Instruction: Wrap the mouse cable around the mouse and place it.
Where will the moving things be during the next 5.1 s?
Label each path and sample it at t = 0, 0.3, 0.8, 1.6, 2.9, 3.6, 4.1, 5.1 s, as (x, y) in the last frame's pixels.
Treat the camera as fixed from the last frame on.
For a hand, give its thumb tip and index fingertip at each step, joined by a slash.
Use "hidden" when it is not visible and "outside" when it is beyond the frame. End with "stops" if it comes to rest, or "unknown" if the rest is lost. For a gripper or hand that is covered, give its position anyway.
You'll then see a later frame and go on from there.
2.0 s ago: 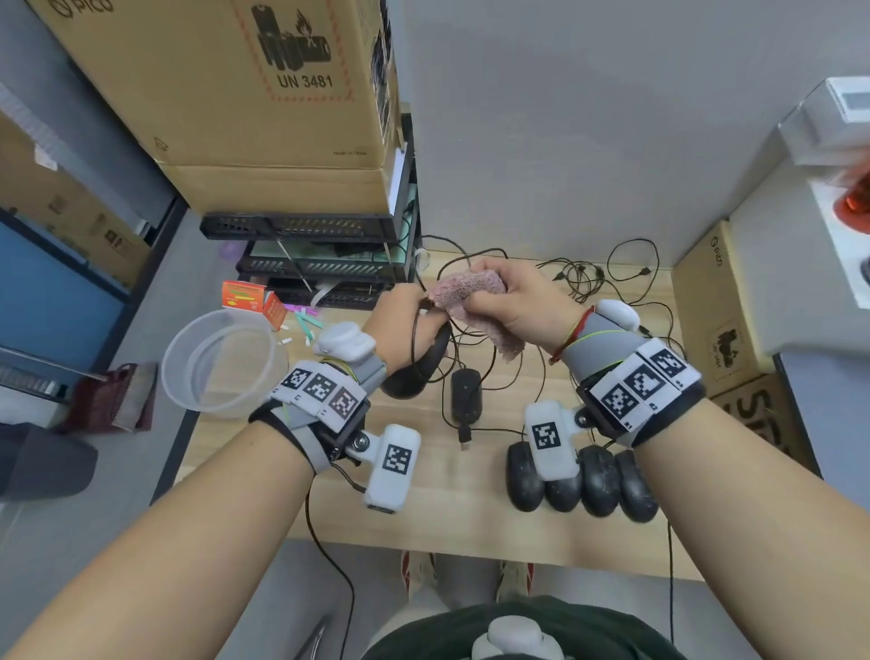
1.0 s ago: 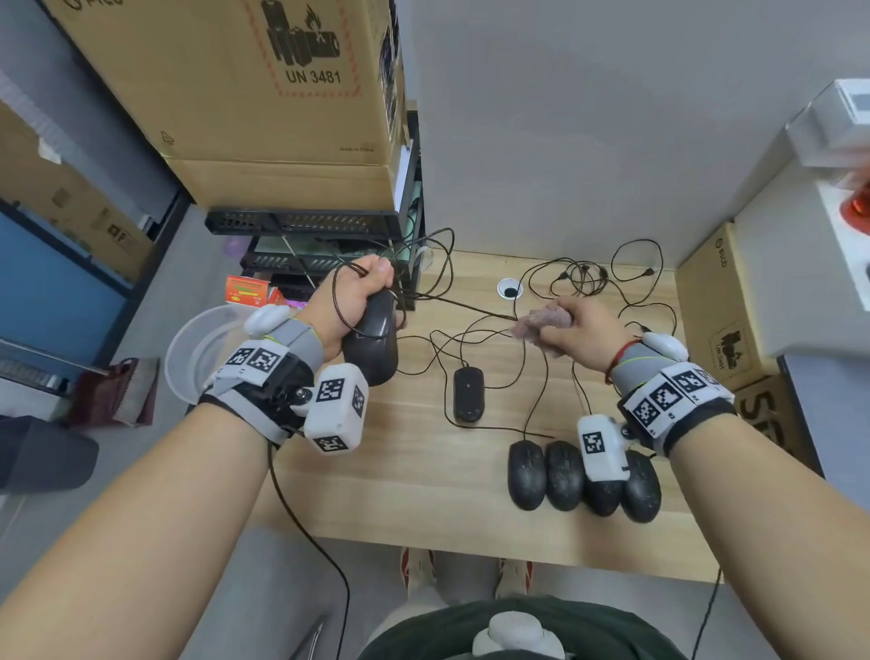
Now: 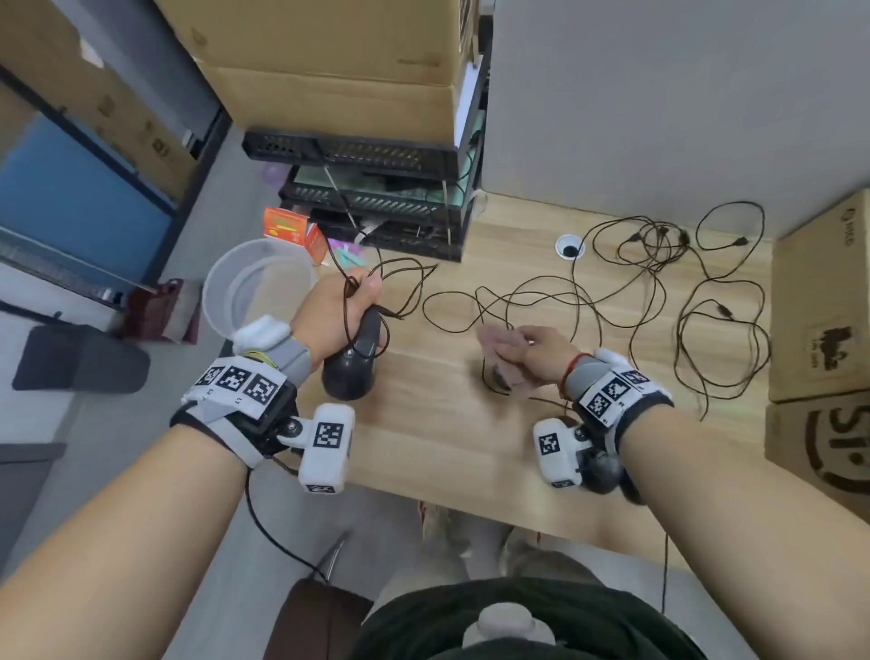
black wired mouse: (353, 359) (335, 381) (365, 388) (397, 399) (467, 214) (449, 200) (475, 146) (472, 200)
pink cloth: (503, 354) (447, 391) stops
black wired mouse: (500, 378) (499, 355) (501, 345) (504, 418) (510, 462) stops
left hand: (382, 272)/(365, 301) (359, 303)/(341, 332) (396, 315)/(375, 341) (437, 333)/(412, 353) (543, 104)/(521, 96) (482, 39)/(437, 93) (525, 142)/(514, 164) (500, 204)/(468, 211)
right hand: (498, 348)/(505, 350) (491, 363)/(520, 342) (489, 370)/(526, 342) (494, 428)/(505, 428) (489, 200)/(484, 168) (457, 223)/(461, 226) (485, 207)/(479, 201) (542, 134)/(564, 154)

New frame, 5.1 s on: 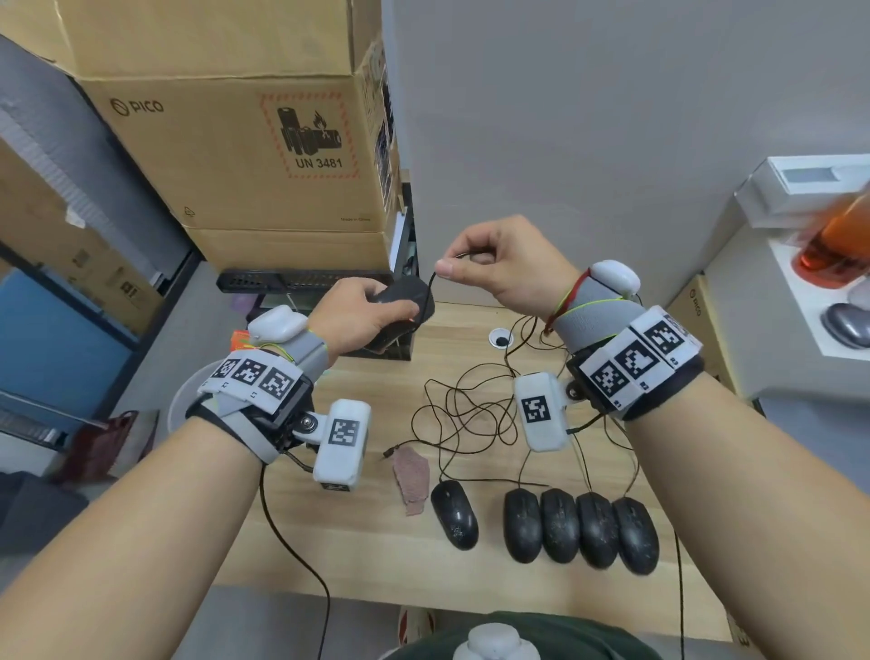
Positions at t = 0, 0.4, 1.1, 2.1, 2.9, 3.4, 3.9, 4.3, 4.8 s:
black wired mouse: (401, 306) (442, 348) (401, 283) (427, 263) (452, 295) (417, 295) (443, 258) (420, 291) (447, 268)
left hand: (420, 307)/(400, 314) (451, 356)/(455, 340) (412, 294)/(383, 282) (426, 268)/(421, 251) (454, 302)/(452, 277) (425, 302)/(416, 279) (437, 270)/(438, 244) (420, 301)/(413, 272) (445, 275)/(444, 250)
right hand: (433, 262)/(450, 273) (443, 274)/(453, 281) (421, 309)/(424, 333) (441, 312)/(436, 334) (468, 299)/(463, 311) (439, 281)/(453, 313) (460, 290)/(460, 320) (451, 256)/(457, 291) (468, 289)/(468, 315)

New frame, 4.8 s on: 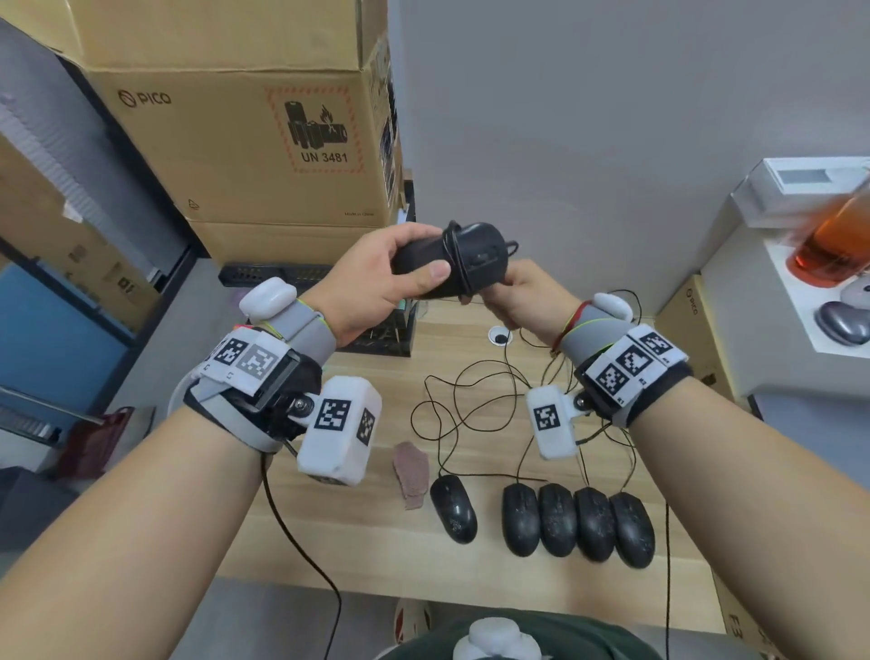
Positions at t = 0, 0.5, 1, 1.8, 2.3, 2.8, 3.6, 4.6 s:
black wired mouse: (453, 260) (435, 316) (439, 245) (467, 280) (429, 268) (437, 275) (465, 304) (431, 289)
left hand: (451, 266)/(450, 242) (432, 324)/(430, 298) (440, 254)/(429, 230) (465, 290)/(465, 266) (426, 262)/(411, 261) (441, 261)/(424, 249) (473, 285)/(451, 281) (433, 269)/(417, 251)
right hand: (471, 282)/(471, 307) (448, 264)/(459, 293) (460, 291)/(454, 314) (482, 290)/(489, 306) (456, 305)/(458, 287) (460, 296)/(474, 271) (489, 297)/(498, 281) (461, 300)/(469, 295)

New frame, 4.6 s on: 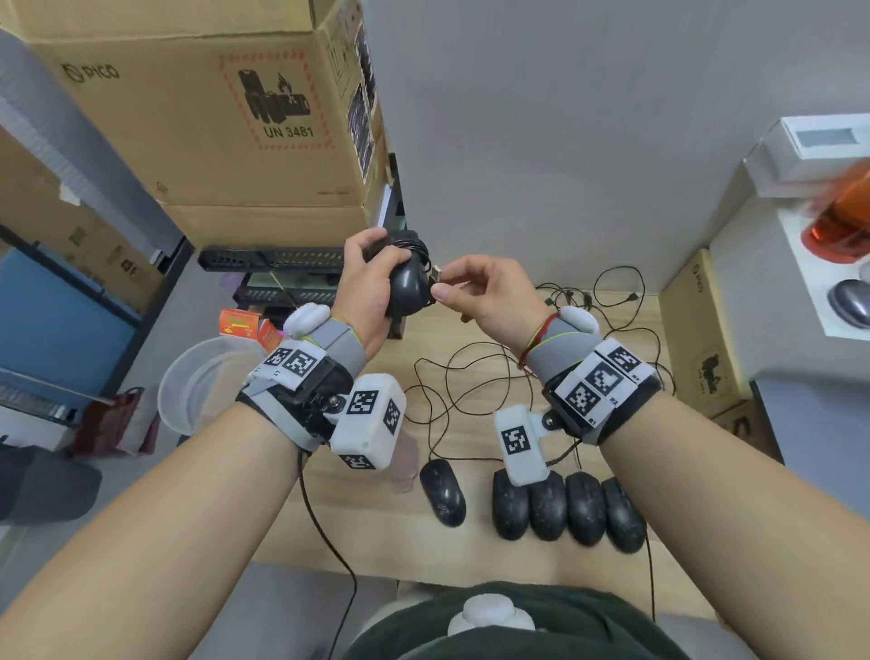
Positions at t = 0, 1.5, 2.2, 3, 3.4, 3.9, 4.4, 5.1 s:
black wired mouse: (404, 275) (389, 255) (405, 252) (411, 234) (409, 244) (410, 241) (409, 237) (395, 224)
left hand: (404, 253)/(389, 234) (411, 263)/(404, 223) (425, 283)/(420, 217) (437, 274)/(428, 205) (438, 270)/(430, 209) (435, 258)/(434, 207) (433, 255)/(426, 211) (420, 227)/(412, 194)
right hand: (433, 288)/(439, 282) (409, 251)/(420, 233) (417, 251)/(435, 241) (428, 248)/(441, 229) (431, 255)/(439, 233) (436, 252)/(440, 227) (437, 242)/(430, 272) (425, 243)/(431, 233)

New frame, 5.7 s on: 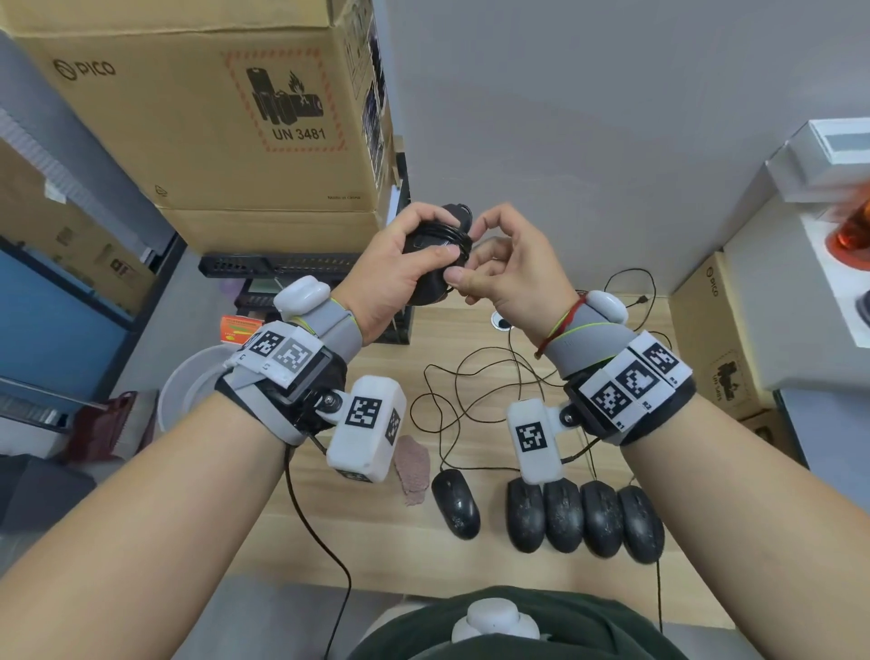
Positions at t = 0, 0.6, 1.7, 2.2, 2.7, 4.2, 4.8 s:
black wired mouse: (435, 253) (439, 256) (429, 261) (426, 271) (439, 284) (433, 331) (434, 337)
left hand: (453, 250)/(455, 228) (457, 249)/(459, 229) (443, 243)/(443, 229) (432, 231)/(436, 238) (443, 253)/(464, 245) (411, 304)/(431, 297) (390, 370)/(390, 361)
right hand: (446, 277)/(472, 242) (460, 261)/(474, 234) (451, 273)/(471, 248) (446, 286)/(458, 264) (461, 271)/(472, 251) (426, 334)/(440, 320) (427, 336)/(438, 338)

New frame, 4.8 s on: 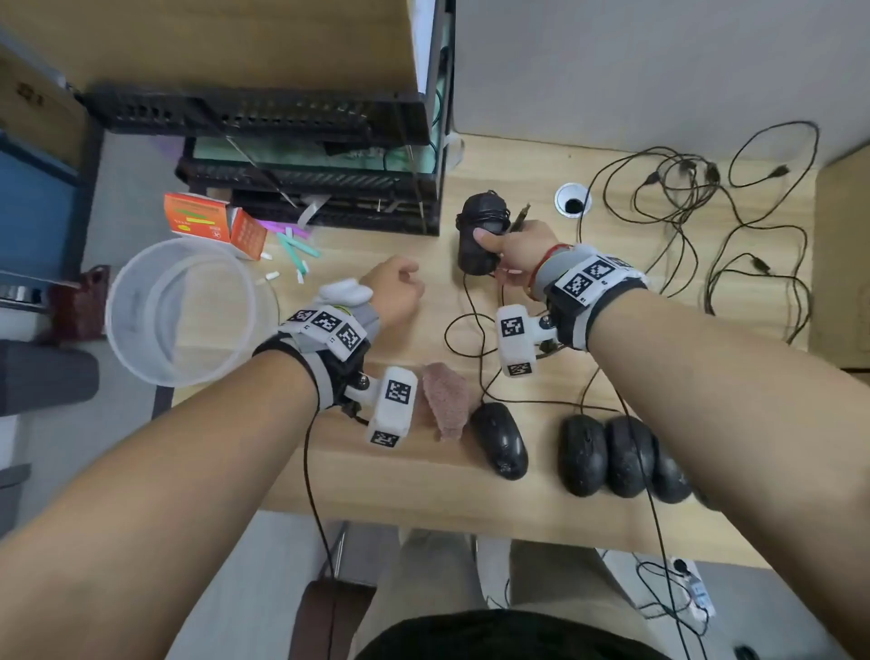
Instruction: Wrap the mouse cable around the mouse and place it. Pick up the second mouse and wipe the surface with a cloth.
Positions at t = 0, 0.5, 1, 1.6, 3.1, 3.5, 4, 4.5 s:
black wired mouse: (480, 233) (464, 217) stops
pink cloth: (446, 397) (446, 397) (446, 397) (446, 397) (569, 409) (583, 396) (597, 365) (514, 400)
black wired mouse: (500, 440) (500, 440) (500, 440) (500, 440) (503, 444) (565, 431) (553, 430) (485, 372)
left hand: (420, 283)/(418, 266) (420, 286)/(418, 269) (421, 283)/(420, 268) (455, 316)/(434, 299) (539, 442)/(464, 421) (600, 414)/(576, 420) (538, 367)/(597, 403) (453, 323)/(531, 357)
right hand: (473, 234)/(486, 235) (453, 216)/(471, 219) (464, 221)/(482, 214) (487, 243)/(510, 227) (581, 412)/(582, 403) (610, 406)/(607, 398) (630, 379)/(644, 371) (506, 487)/(539, 492)

